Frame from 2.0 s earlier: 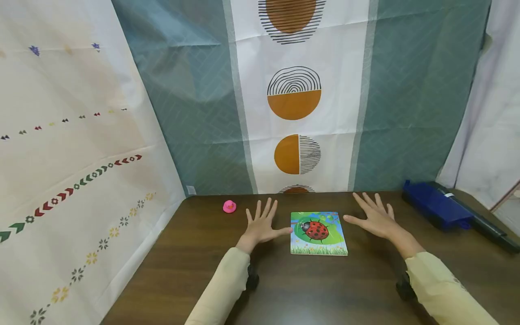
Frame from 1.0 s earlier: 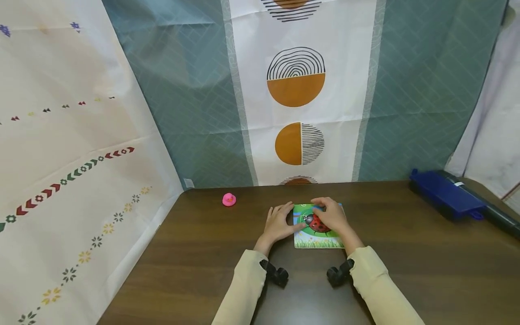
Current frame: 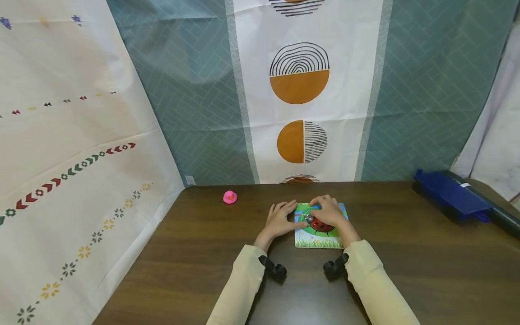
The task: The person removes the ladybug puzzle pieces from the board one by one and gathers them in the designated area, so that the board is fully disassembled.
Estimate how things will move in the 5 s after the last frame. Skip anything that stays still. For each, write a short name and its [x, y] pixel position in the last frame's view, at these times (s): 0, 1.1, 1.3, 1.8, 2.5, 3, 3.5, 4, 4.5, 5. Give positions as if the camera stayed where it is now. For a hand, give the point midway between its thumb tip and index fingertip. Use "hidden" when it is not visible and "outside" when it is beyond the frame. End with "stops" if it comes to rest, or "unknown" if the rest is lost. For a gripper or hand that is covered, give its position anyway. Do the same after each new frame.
green corner puzzle piece with antennae: [305, 210] [305, 209] [305, 208] [304, 208] [343, 197] [361, 201] [361, 206] stops
right hand: [309, 210] [308, 205] [306, 204] [306, 203] [345, 191] [365, 195] [365, 202] [365, 203] [350, 194] [308, 211]

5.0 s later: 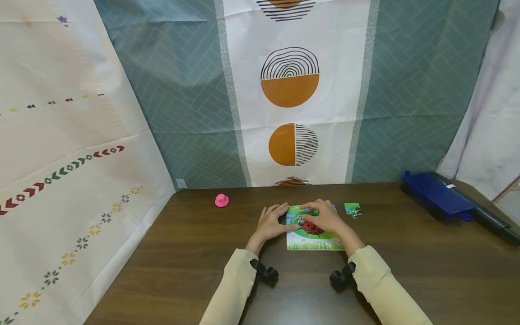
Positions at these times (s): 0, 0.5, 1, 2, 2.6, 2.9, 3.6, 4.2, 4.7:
blue, green and red edge puzzle piece: [310, 212] [310, 212] [310, 212] [311, 211] [313, 211] [312, 209] [335, 193] [370, 201] [373, 208]
right hand: [299, 214] [298, 216] [298, 215] [305, 208] [306, 211] [308, 210] [334, 188] [369, 196] [374, 204]

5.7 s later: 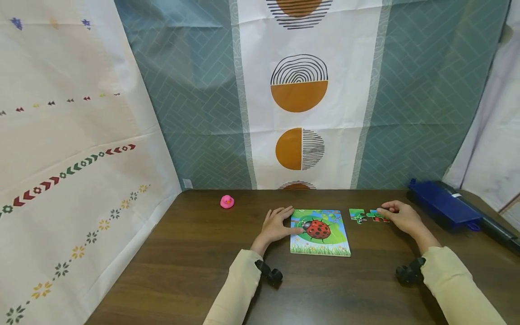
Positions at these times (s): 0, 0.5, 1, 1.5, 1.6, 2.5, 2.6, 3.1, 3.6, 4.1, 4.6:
blue and lime corner puzzle piece: [331, 218] [331, 218] [331, 218] [331, 218] [331, 218] [331, 218] [331, 218] [333, 219] [333, 218] [333, 212] [389, 198]
right hand: [379, 208] [357, 201] [327, 216] [322, 224] [322, 224] [322, 224] [322, 224] [322, 223] [326, 217] [333, 207] [390, 195]

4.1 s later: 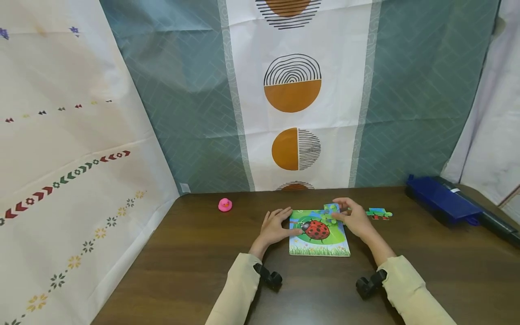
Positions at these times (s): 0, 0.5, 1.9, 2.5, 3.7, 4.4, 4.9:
blue and lime corner puzzle piece: [331, 211] [387, 196] [401, 213] [401, 213] hidden [404, 214] [404, 214]
right hand: [331, 206] [388, 192] [408, 214] [409, 214] [383, 199] [313, 214] [308, 225]

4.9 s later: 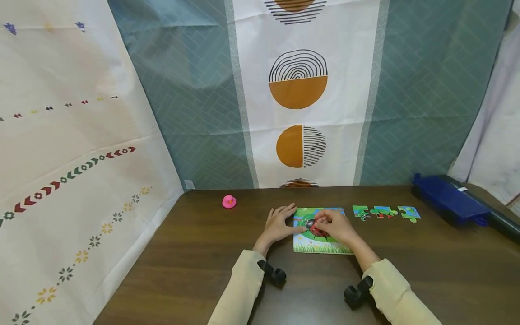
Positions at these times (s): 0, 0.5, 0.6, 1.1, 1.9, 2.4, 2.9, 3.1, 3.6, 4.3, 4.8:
green puzzle piece with ladybug face: [306, 227] [306, 227] [306, 226] [306, 227] [305, 225] [306, 224] [310, 215] [317, 210] [360, 214] [365, 224] [364, 226]
right hand: [312, 223] [307, 228] [307, 229] [306, 228] [307, 226] [306, 224] [312, 214] [322, 203] [364, 208] [367, 218] [370, 222]

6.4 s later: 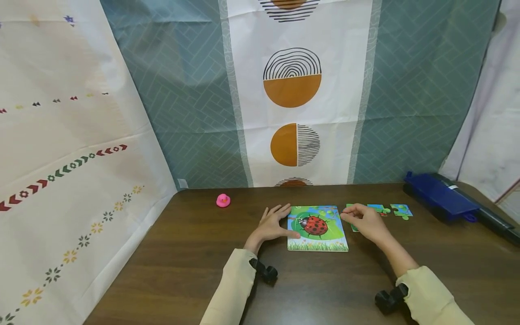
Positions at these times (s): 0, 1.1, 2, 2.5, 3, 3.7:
red black-spotted puzzle piece: [315, 226] [315, 226] [315, 224] [315, 220] [318, 217] [375, 210]
right hand: [340, 216] [312, 225] [311, 228] [311, 225] [314, 217] [375, 208]

